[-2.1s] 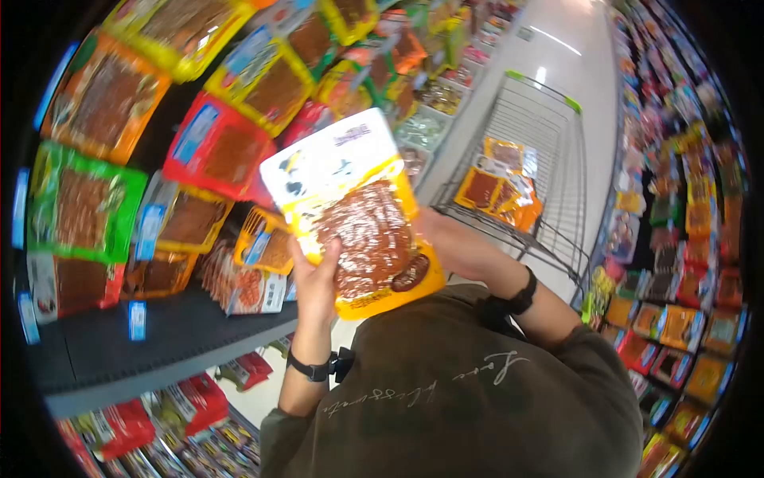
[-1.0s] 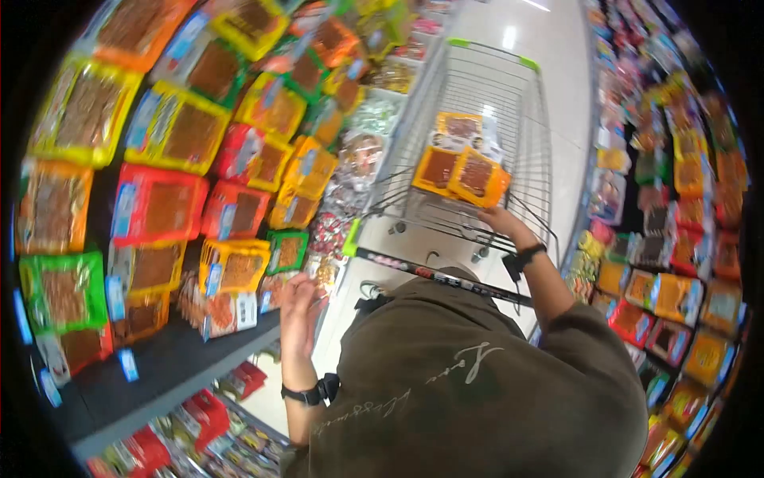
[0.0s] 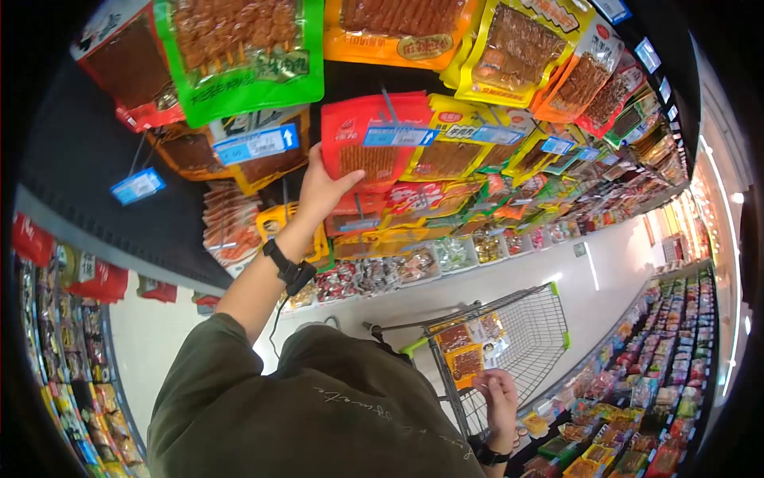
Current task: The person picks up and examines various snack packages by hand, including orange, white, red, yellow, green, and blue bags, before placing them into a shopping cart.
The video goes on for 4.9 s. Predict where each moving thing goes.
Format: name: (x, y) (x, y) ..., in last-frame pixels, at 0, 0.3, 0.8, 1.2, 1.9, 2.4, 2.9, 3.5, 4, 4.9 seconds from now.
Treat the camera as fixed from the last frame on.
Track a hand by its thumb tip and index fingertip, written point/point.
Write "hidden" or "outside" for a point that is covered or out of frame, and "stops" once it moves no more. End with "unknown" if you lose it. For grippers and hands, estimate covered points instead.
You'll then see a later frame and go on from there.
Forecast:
red spicy strip snack pack: (372, 146) (375, 145) (370, 149) (362, 140) (368, 155) (371, 156) (378, 166) (446, 245) (457, 248) (480, 265)
left hand: (362, 174)/(330, 139) (356, 170)/(342, 149) (349, 167)/(323, 153) (342, 167)/(322, 161) (356, 175)/(344, 159) (373, 177)/(364, 165) (382, 194)/(373, 176) (442, 259)/(441, 232) (456, 259)/(455, 233) (438, 253)/(439, 233)
right hand: (493, 378)/(487, 373) (468, 346)/(463, 342) (462, 307)/(456, 305) (475, 288)/(469, 286) (498, 277)/(492, 275) (500, 278)/(495, 276) (497, 282)/(492, 279) (471, 280)/(480, 240) (479, 269)/(495, 240) (505, 278)/(515, 269)

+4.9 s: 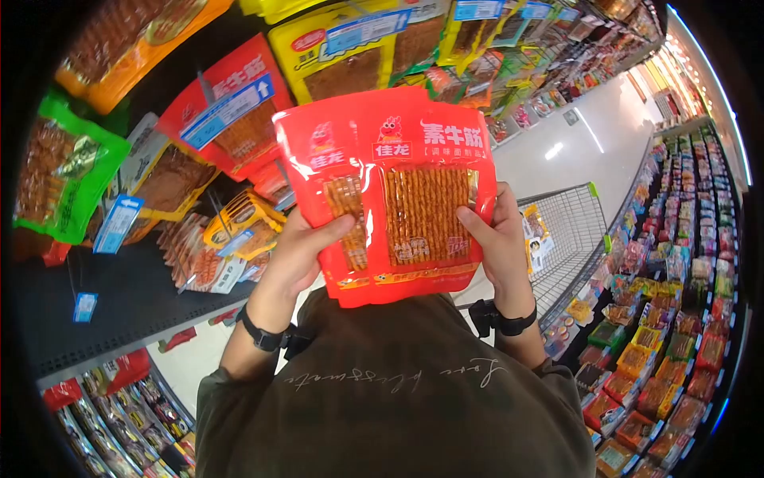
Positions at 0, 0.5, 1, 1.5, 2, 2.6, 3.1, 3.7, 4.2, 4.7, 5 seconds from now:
red spicy strip snack pack: (427, 197) (567, 228) (561, 206) (553, 205) (548, 208) (537, 204) (472, 191) (458, 180) (461, 188) (469, 264) (480, 289)
red spicy strip snack pack: (331, 203) (359, 188) (368, 188) (369, 189) (367, 195) (371, 200) (360, 196) (345, 191) (336, 189) (367, 215) (404, 215)
left hand: (350, 217)/(349, 186) (328, 211)/(329, 185) (337, 214)/(333, 187) (338, 213)/(336, 187) (335, 218)/(330, 191) (341, 223)/(336, 194) unknown
right hand: (462, 209)/(475, 190) (563, 199)/(539, 183) (550, 199)/(519, 189) (564, 193)/(515, 163) (561, 198)/(512, 166) (549, 195)/(503, 171) (505, 202)/(501, 174) (503, 198)/(504, 177) (495, 223)/(510, 202) (475, 305)/(499, 287) (498, 321)/(506, 310)

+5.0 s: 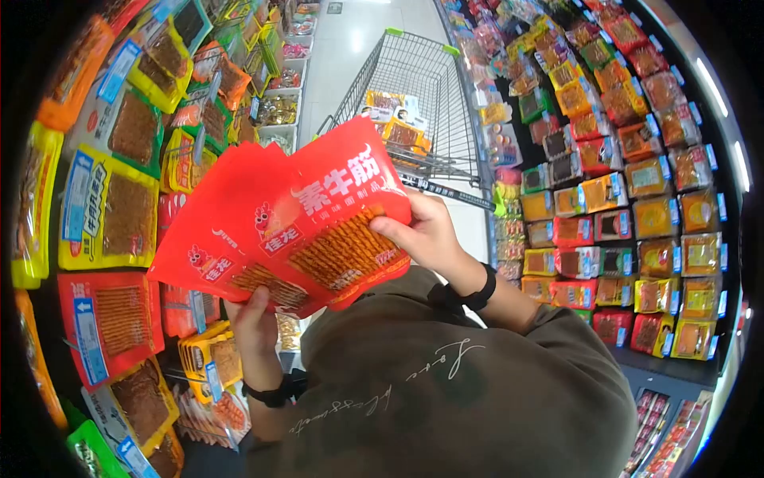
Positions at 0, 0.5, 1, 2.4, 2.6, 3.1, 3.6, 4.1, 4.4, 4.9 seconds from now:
red spicy strip snack pack: (328, 221) (378, 169) (455, 77) hidden hidden hidden hidden hidden hidden hidden
red spicy strip snack pack: (233, 245) (320, 166) (395, 130) (378, 87) (372, 80) (389, 49) (397, 40) (396, 43) (400, 49) (469, 12)
red spicy strip snack pack: hidden hidden hidden (289, 193) (285, 188) (275, 172) (273, 167) (271, 163) (273, 171) (285, 168)
left hand: (262, 290)/(239, 256) (320, 210)/(299, 189) (356, 199)/(328, 188) (331, 185)/(299, 173) (313, 192)/(286, 178) (297, 184)/(265, 177) unknown
right hand: (373, 223)/(372, 205) (425, 155)/(413, 129) (468, 82)/(453, 77) (396, 117)/(380, 94) (402, 98)/(390, 74) (420, 83)/(414, 57) (423, 69)/(413, 35) (425, 70)/(414, 34) (431, 51)/(407, 37) (452, 49)/(417, 40)

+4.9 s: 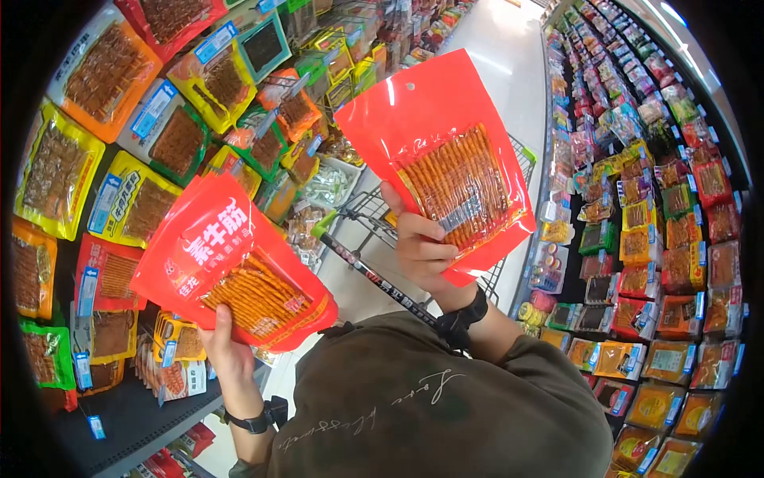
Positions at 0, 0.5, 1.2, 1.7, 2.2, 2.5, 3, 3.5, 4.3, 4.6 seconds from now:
red spicy strip snack pack: (444, 170) (413, 194) (423, 186) (465, 195) (426, 223) stops
red spicy strip snack pack: (236, 269) (240, 263) (239, 259) (258, 250) (319, 260) (328, 252) (350, 218) (359, 213) (373, 211) (472, 182)
red spicy strip snack pack: hidden hidden hidden hidden hidden (257, 279) (253, 262) (254, 262) (255, 254) (252, 251)
left hand: (221, 307)/(209, 284) (224, 302)/(210, 279) (225, 298)/(214, 276) (241, 286)/(229, 264) (305, 269)/(302, 248) (282, 278)/(278, 257) (245, 285)/(242, 263) (241, 290)/(234, 270) (233, 287)/(224, 268) (233, 289)/(225, 269)
right hand: (436, 203)/(382, 189) (422, 195)/(402, 180) (454, 186)/(453, 172) (484, 210)/(505, 208) (351, 283)/(351, 236) (361, 268)/(363, 237) (382, 250)/(387, 218) (386, 253)/(394, 222) (415, 208)/(407, 184) (459, 195)/(430, 183)

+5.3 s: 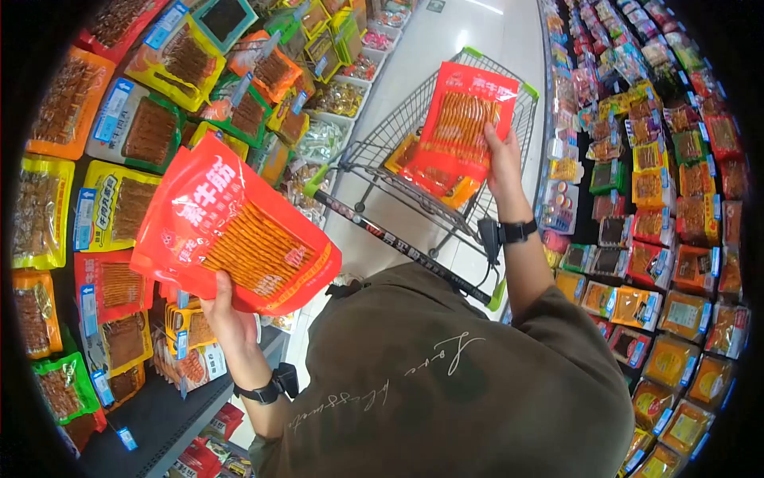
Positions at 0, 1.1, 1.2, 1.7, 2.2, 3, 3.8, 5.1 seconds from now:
red spicy strip snack pack: (466, 122) (415, 169) (415, 169) (415, 169) (415, 169) hidden hidden hidden
red spicy strip snack pack: (239, 233) (311, 222) (320, 206) (336, 179) (401, 191) (441, 155) (390, 140) (446, 159)
red spicy strip snack pack: hidden (211, 245) (214, 248) (210, 258) (211, 258) (219, 259) (225, 257) (322, 217)
left hand: (218, 273)/(206, 254) (249, 276)/(240, 245) (233, 276)/(219, 251) (206, 282)/(194, 264) (205, 284)/(192, 266) (208, 286)/(196, 266) (215, 282)/(205, 262) (299, 255)/(299, 233)
right hand: (488, 125)/(490, 116) (347, 240)/(327, 215) (351, 225)/(335, 197) (384, 215)/(378, 185) (416, 182)/(387, 136) (435, 162)/(378, 133) (425, 151)/(428, 127) (359, 241)/(350, 223)

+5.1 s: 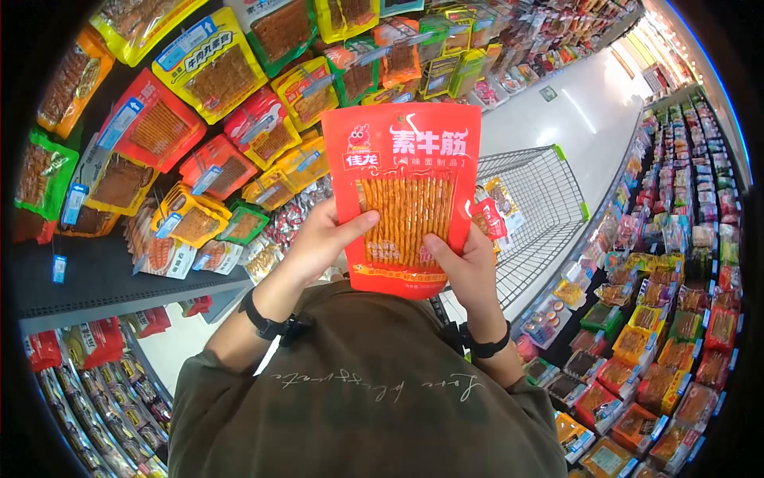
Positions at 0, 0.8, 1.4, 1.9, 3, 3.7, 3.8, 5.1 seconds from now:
red spicy strip snack pack: (403, 201) (542, 216) (449, 209) (465, 216) (415, 184) hidden hidden hidden
left hand: (375, 216)/(381, 200) (314, 173)/(361, 195) (353, 184)/(403, 206) (401, 234)/(398, 222) (202, 115)/(186, 114) (207, 94)/(186, 92) (209, 91)/(193, 92) (203, 81)/(185, 88)
right hand: (430, 237)/(429, 219) (533, 234)/(514, 213) (502, 221)/(498, 204) (490, 245)/(493, 226) (465, 171)/(454, 165) (343, 127)/(341, 128) (332, 124)/(331, 124) (279, 65)/(274, 62)

